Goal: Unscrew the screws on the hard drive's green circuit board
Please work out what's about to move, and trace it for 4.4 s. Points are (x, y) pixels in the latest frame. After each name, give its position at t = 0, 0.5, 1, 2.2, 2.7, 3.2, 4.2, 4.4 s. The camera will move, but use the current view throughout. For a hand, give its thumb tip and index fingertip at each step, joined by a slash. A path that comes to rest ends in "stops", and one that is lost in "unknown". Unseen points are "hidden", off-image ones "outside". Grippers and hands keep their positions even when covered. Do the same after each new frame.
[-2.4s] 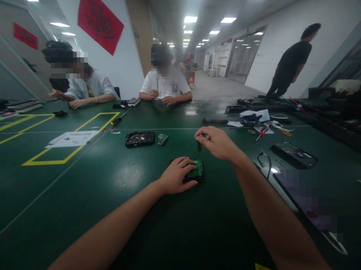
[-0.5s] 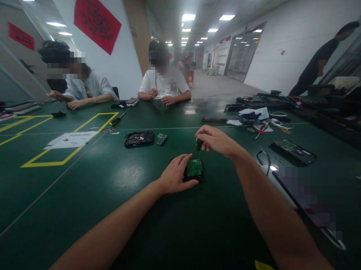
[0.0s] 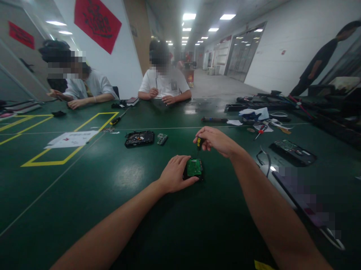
left hand: (198, 179)/(193, 157) (196, 185)/(195, 160) (196, 184)/(196, 163) (196, 184)/(195, 163) (196, 183)/(196, 163) (196, 184)/(195, 163) (197, 190)/(196, 168) (197, 190)/(196, 168)
right hand: (197, 136)/(197, 137) (200, 139)/(197, 139) (198, 136)/(195, 138) (197, 138)/(196, 139) (199, 137)/(198, 136) (199, 135)/(198, 133) (197, 145)/(200, 138) (197, 141)/(202, 138)

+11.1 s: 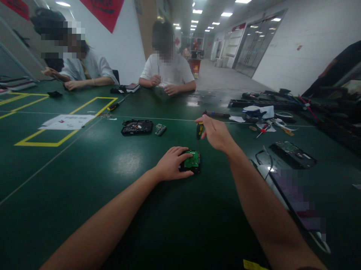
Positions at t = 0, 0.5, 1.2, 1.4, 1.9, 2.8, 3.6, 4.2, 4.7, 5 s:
right hand: (203, 116)/(195, 124) (199, 124)/(199, 123) stops

